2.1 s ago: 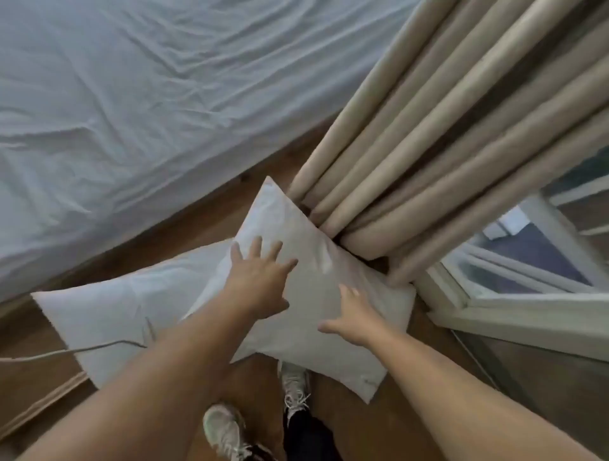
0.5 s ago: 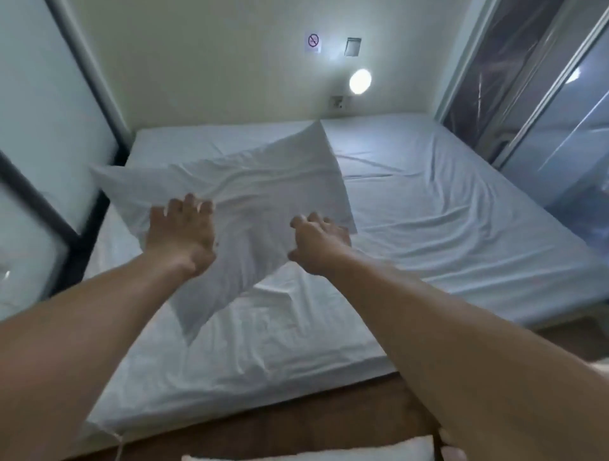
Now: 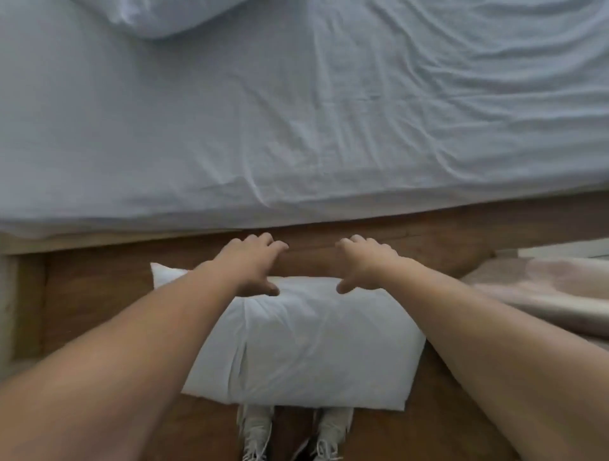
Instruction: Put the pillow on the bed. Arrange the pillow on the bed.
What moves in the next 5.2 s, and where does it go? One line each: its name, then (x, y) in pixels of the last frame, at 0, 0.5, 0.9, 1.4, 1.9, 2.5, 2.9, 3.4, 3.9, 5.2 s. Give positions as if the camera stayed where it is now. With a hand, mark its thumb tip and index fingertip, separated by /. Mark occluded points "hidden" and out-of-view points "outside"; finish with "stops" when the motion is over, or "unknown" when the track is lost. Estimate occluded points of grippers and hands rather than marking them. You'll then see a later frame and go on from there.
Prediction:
white pillow with gold lettering: (295, 337) (288, 349) (144, 17) outside outside outside outside outside outside outside
left hand: (282, 291)/(287, 243) (260, 339)/(261, 313) (124, 81)/outside outside outside outside outside outside outside outside
right hand: (334, 290)/(339, 249) (318, 345)/(320, 324) (299, 89)/(318, 23) outside outside outside outside outside outside outside

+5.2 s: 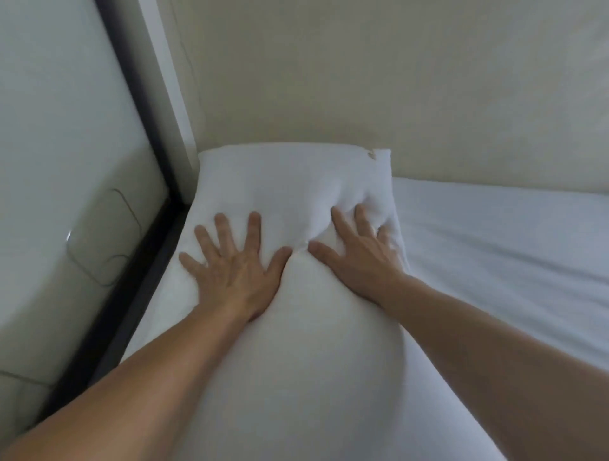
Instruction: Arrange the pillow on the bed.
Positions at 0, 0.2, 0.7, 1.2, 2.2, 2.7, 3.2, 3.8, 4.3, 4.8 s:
white pillow with gold lettering: (290, 285) (293, 284) (288, 344) (301, 385) (300, 402) stops
left hand: (284, 246)/(252, 212) (288, 225)/(261, 191) (303, 359)/(270, 307) (204, 453)/(157, 376) unknown
right hand: (313, 243)/(337, 204) (300, 223)/(314, 188) (326, 397)/(331, 334) (418, 456)/(450, 382) unknown

